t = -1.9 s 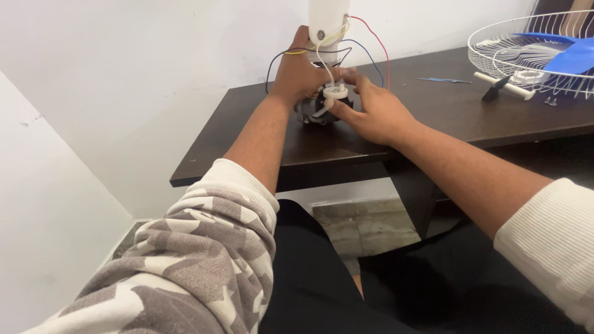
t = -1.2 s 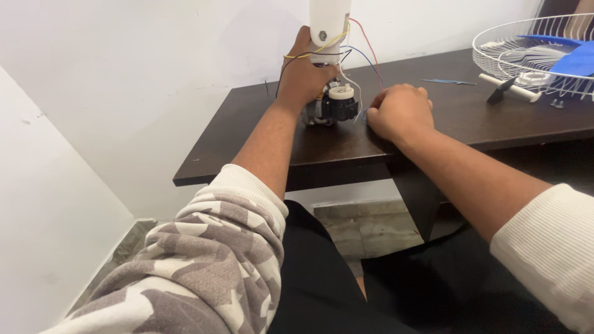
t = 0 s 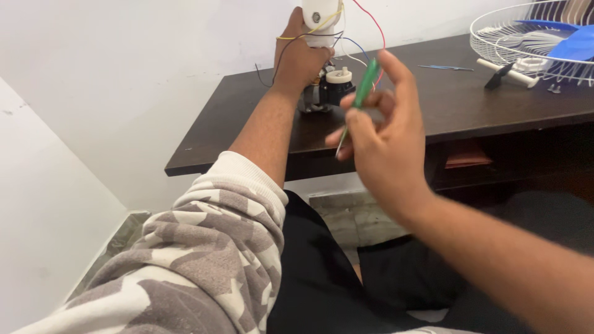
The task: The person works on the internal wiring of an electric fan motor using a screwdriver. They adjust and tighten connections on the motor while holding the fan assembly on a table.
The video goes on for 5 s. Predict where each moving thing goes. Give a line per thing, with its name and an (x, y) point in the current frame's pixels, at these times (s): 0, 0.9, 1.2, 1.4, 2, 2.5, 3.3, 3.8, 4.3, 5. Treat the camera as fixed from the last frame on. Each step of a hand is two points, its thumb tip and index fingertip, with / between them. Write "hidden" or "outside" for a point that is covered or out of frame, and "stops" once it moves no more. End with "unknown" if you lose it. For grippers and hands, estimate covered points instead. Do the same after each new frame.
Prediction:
green-handled screwdriver: (359, 100) (359, 33) (354, 29) (352, 26) (351, 29) (364, 28) (350, 30) (356, 33) (345, 29) (349, 32)
fan motor assembly with white stand and wires: (321, 45) (327, 50) (327, 49) (327, 48) (328, 50) (326, 48) (326, 52) stops
left hand: (331, 49)/(304, 9) (331, 45)/(313, 24) (331, 45)/(314, 27) (331, 49)/(314, 27) (332, 51)/(316, 29) (330, 49)/(316, 27) (331, 55)/(315, 30) stops
right hand: (357, 118)/(390, 60) (356, 41)/outside (347, 40)/outside (343, 32)/outside (346, 31)/outside (350, 30)/outside (345, 33)/outside (344, 32)/(366, 0) (337, 28)/outside (344, 30)/outside

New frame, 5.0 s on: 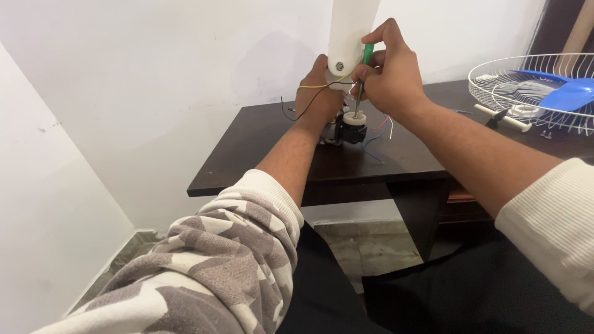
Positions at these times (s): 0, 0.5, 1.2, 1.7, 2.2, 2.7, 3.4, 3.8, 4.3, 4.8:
green-handled screwdriver: (364, 71) (366, 71) (362, 71) (366, 66) (369, 67) (367, 68) (371, 68) (368, 67) (370, 69) (340, 86)
right hand: (360, 68)/(369, 42) (358, 69)/(373, 45) (358, 57)/(358, 38) (364, 53)/(365, 32) (362, 61)/(369, 36) (376, 42)/(362, 33) (361, 62)/(376, 39) (366, 60)/(368, 35) (371, 60)/(375, 38) (353, 90)/(359, 88)

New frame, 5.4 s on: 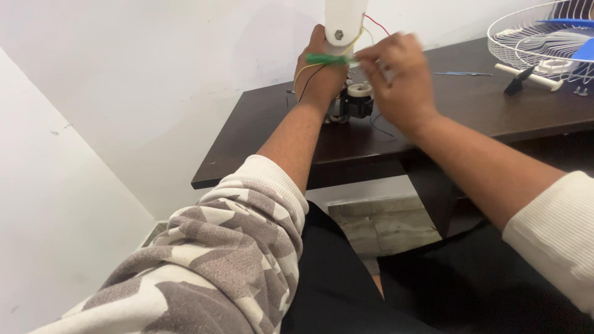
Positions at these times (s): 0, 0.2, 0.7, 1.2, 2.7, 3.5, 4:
green-handled screwdriver: (347, 60) (406, 44) (392, 99) hidden hidden hidden hidden
right hand: (364, 62)/(364, 61) (417, 48)/(417, 49) (404, 60)/(406, 65) (358, 85)/(364, 82) (365, 83)/(359, 85) (366, 81)/(363, 79) (367, 83)/(360, 85)

